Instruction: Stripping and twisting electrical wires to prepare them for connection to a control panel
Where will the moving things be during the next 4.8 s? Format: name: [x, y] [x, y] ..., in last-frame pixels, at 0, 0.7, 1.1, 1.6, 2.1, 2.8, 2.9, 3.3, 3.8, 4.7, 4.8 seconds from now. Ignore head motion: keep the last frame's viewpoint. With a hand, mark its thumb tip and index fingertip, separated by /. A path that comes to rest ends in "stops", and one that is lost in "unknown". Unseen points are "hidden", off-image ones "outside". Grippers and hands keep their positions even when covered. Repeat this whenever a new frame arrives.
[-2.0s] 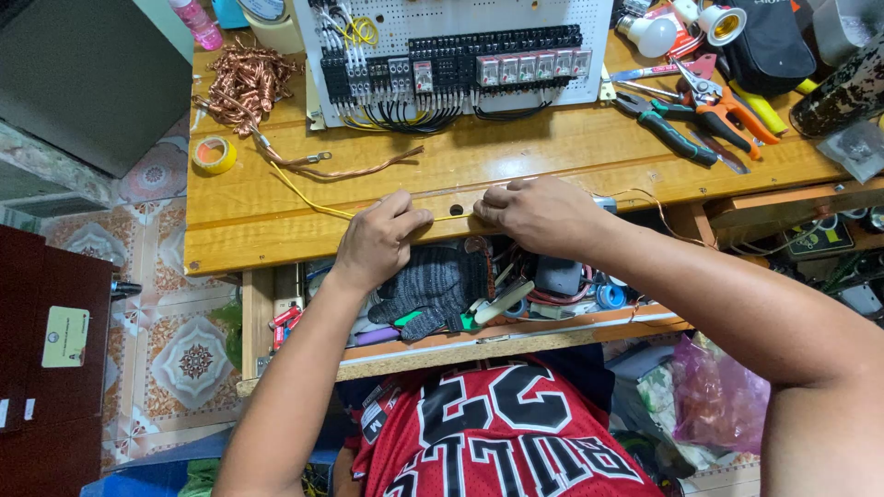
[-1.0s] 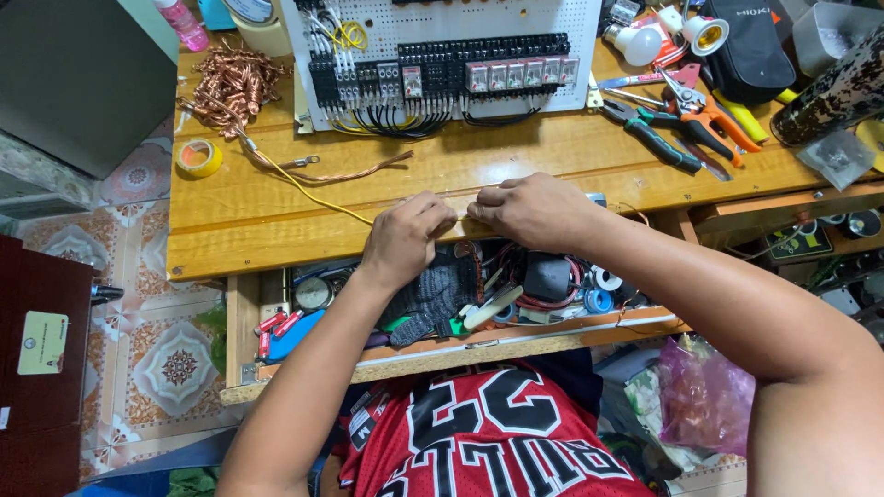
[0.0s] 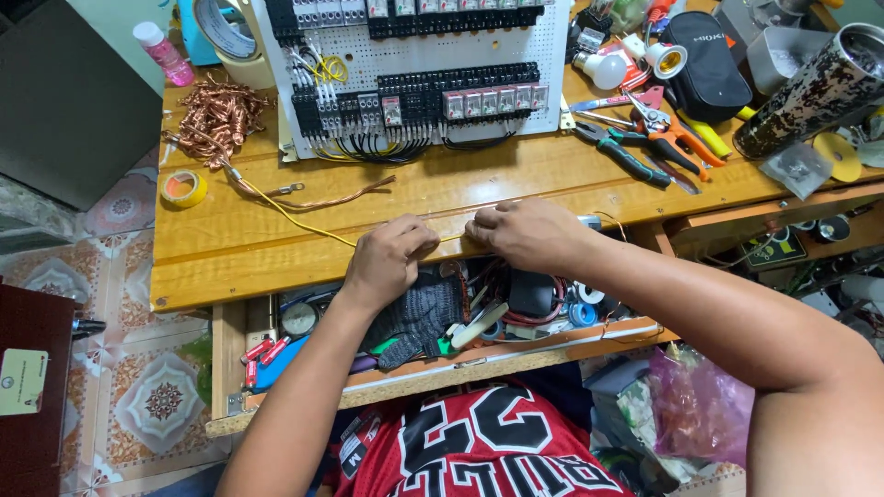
white utility knife: [558, 225] [564, 215] [571, 213] [571, 208] [575, 217] [596, 210] [589, 203] [578, 190] [565, 174] [587, 180] [587, 180]
thin yellow-insulated copper wire: [450, 237] [452, 238] [455, 237] [465, 235] [472, 230] [477, 229] [477, 228] [485, 219] [500, 198] stops
left hand: [418, 243]/[433, 249] [431, 241]/[435, 247] [434, 240]/[435, 246] [462, 242]/[464, 218] [468, 229]/[463, 233] [463, 227]/[461, 230] [466, 231]/[462, 228] [487, 241]/[484, 218] [504, 199]/[502, 198] [510, 196]/[506, 199] [512, 197]/[509, 202]
right hand: [490, 237]/[471, 230] [495, 230]/[487, 228] [503, 230]/[492, 227] [500, 229]/[497, 226] [507, 228]/[501, 226] [531, 222]/[525, 221] [529, 211]/[526, 206] [536, 169]/[543, 162] [525, 192]/[516, 167] [518, 202]/[506, 181] [517, 201]/[506, 180]

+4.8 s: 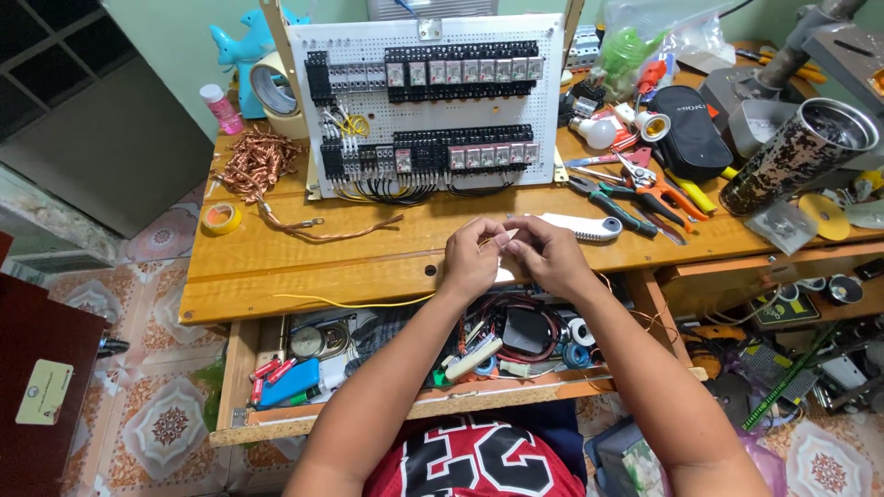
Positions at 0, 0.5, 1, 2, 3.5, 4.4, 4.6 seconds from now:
thin yellow-insulated copper wire: [503, 239] [503, 247] [510, 245] [509, 257] [512, 255] [490, 277] [480, 279]
left hand: [509, 238]/[506, 242] [493, 247]/[502, 244] [501, 240]/[506, 235] [510, 267]/[508, 259] [517, 266]/[525, 247] [473, 291]/[482, 271] [451, 279]/[452, 258]
right hand: [513, 242]/[503, 223] [518, 238]/[507, 217] [514, 245]/[512, 212] [510, 260]/[499, 230] [515, 253]/[506, 228] [509, 259]/[506, 239] [505, 258]/[502, 251]

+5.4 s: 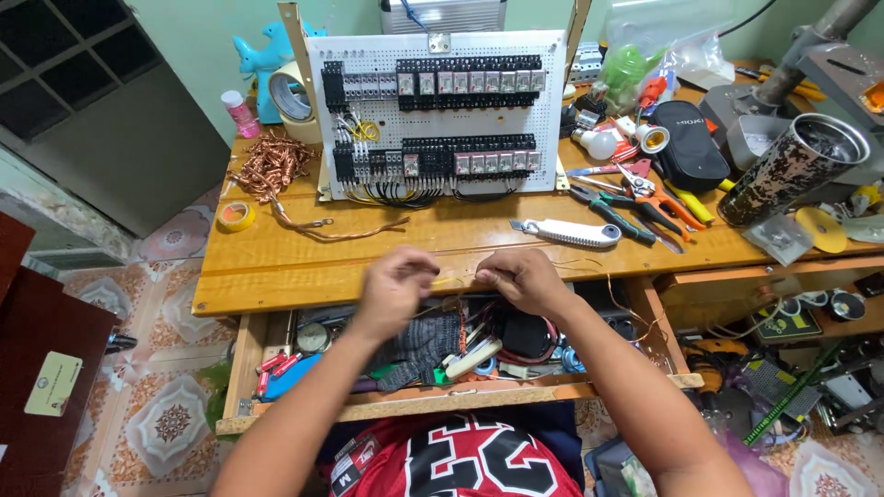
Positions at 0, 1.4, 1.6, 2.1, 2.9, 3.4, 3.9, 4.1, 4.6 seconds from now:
thin yellow-insulated copper wire: [467, 283] [439, 290] [436, 286] [442, 269] [446, 258] [444, 258] [442, 265] stops
short yellow insulation strip: hidden [427, 287] [344, 309] [94, 313] [177, 238] hidden hidden hidden hidden
left hand: [432, 272]/[436, 264] [428, 288]/[434, 304] [329, 292]/[324, 299] [112, 342]/[124, 339] [178, 251]/[178, 255] [195, 262]/[191, 263] [394, 241]/[399, 224] [452, 264]/[462, 255] [450, 267]/[446, 255]
right hand: [479, 272]/[475, 272] [443, 295]/[445, 298] [452, 280]/[452, 286] [462, 270]/[453, 271] [460, 268]/[448, 269] [459, 268]/[448, 269] [458, 260]/[446, 262] [454, 274]/[447, 273] [449, 273]/[448, 269]

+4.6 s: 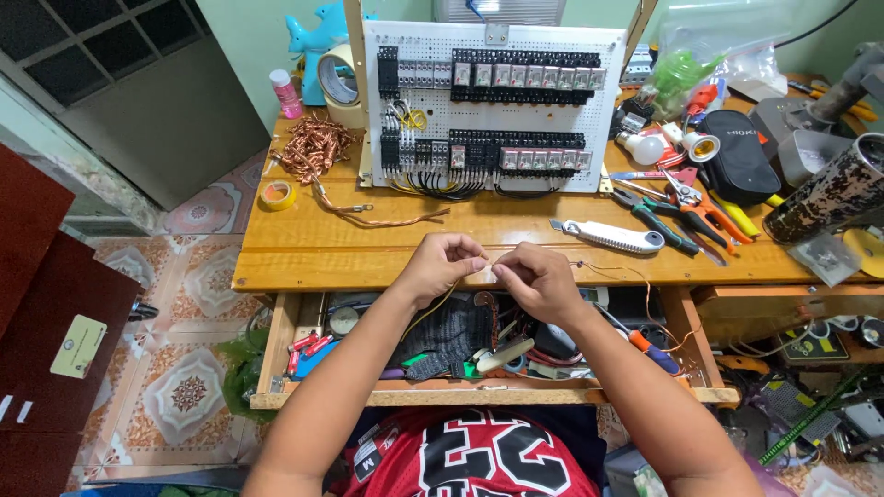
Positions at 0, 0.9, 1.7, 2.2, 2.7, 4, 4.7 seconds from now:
thin yellow-insulated copper wire: [488, 264] [475, 254] [469, 243] [479, 247] [476, 247] [476, 251] [484, 248]
left hand: [491, 264]/[487, 251] [456, 221]/[449, 222] [455, 225]/[461, 226] [487, 256]/[475, 234] [486, 259]/[475, 235] [480, 255]/[473, 242] [488, 261]/[485, 252]
right hand: [494, 269]/[492, 266] [495, 270]/[497, 273] [474, 242]/[470, 236] [487, 239]/[484, 243] [481, 244]/[476, 243] [487, 249]/[488, 248] [482, 252]/[490, 211]

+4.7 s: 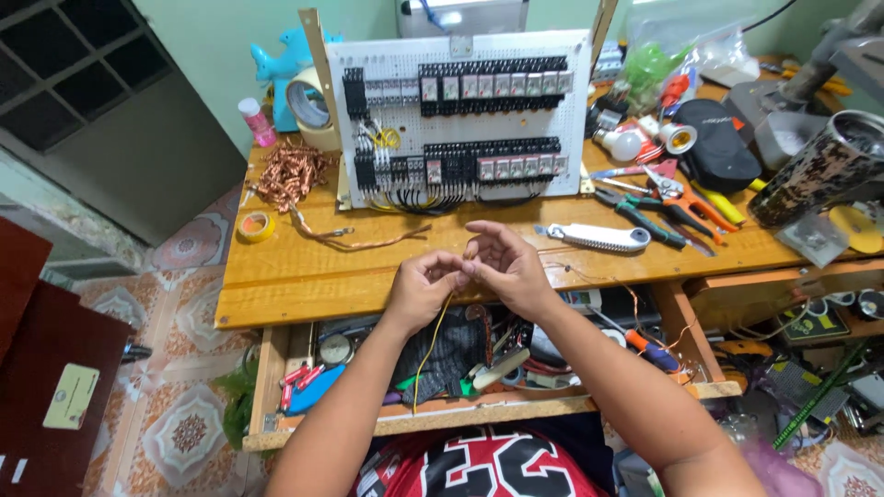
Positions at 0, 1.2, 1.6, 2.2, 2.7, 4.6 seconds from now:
thin yellow-insulated copper wire: [466, 262] [465, 266] [458, 260] [449, 264] [444, 266] [454, 266]
long yellow insulation sleeve: [434, 340] [431, 341] [411, 344] [410, 344] [435, 323] [55, 357]
left hand: [472, 274]/[469, 265] [466, 268]/[461, 260] [445, 255]/[445, 249] [447, 259]/[444, 257] [406, 241]/[407, 245] [41, 308]/[42, 315]
right hand: [463, 267]/[468, 225] [472, 260]/[477, 240] [472, 262]/[468, 250] [454, 272]/[456, 262] [447, 274]/[449, 273] [457, 270]/[461, 273]

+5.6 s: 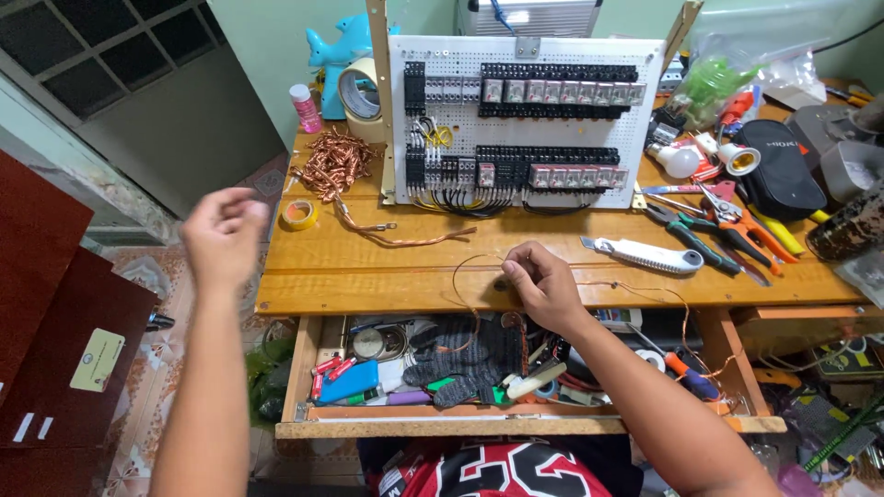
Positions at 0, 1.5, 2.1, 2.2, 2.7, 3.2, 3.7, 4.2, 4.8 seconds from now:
thin yellow-insulated copper wire: [503, 262] [556, 274] [554, 264] [552, 261] [525, 262] [564, 260] [541, 264] [545, 249] [569, 251]
left hand: [264, 213]/[251, 196] [473, 266]/[467, 267] [471, 264]/[464, 267] [471, 264]/[465, 265] [467, 263]/[459, 265] [467, 261]/[459, 264] [474, 259]/[466, 263] [542, 246]/[542, 244] [531, 282]/[539, 281]
right hand: [506, 263]/[506, 268] [645, 288]/[653, 287] [662, 285]/[662, 284] [661, 269]/[663, 265] [585, 262]/[587, 266] [677, 279]/[686, 281] [651, 261]/[654, 241] [543, 259]/[539, 236] [627, 211]/[624, 210]

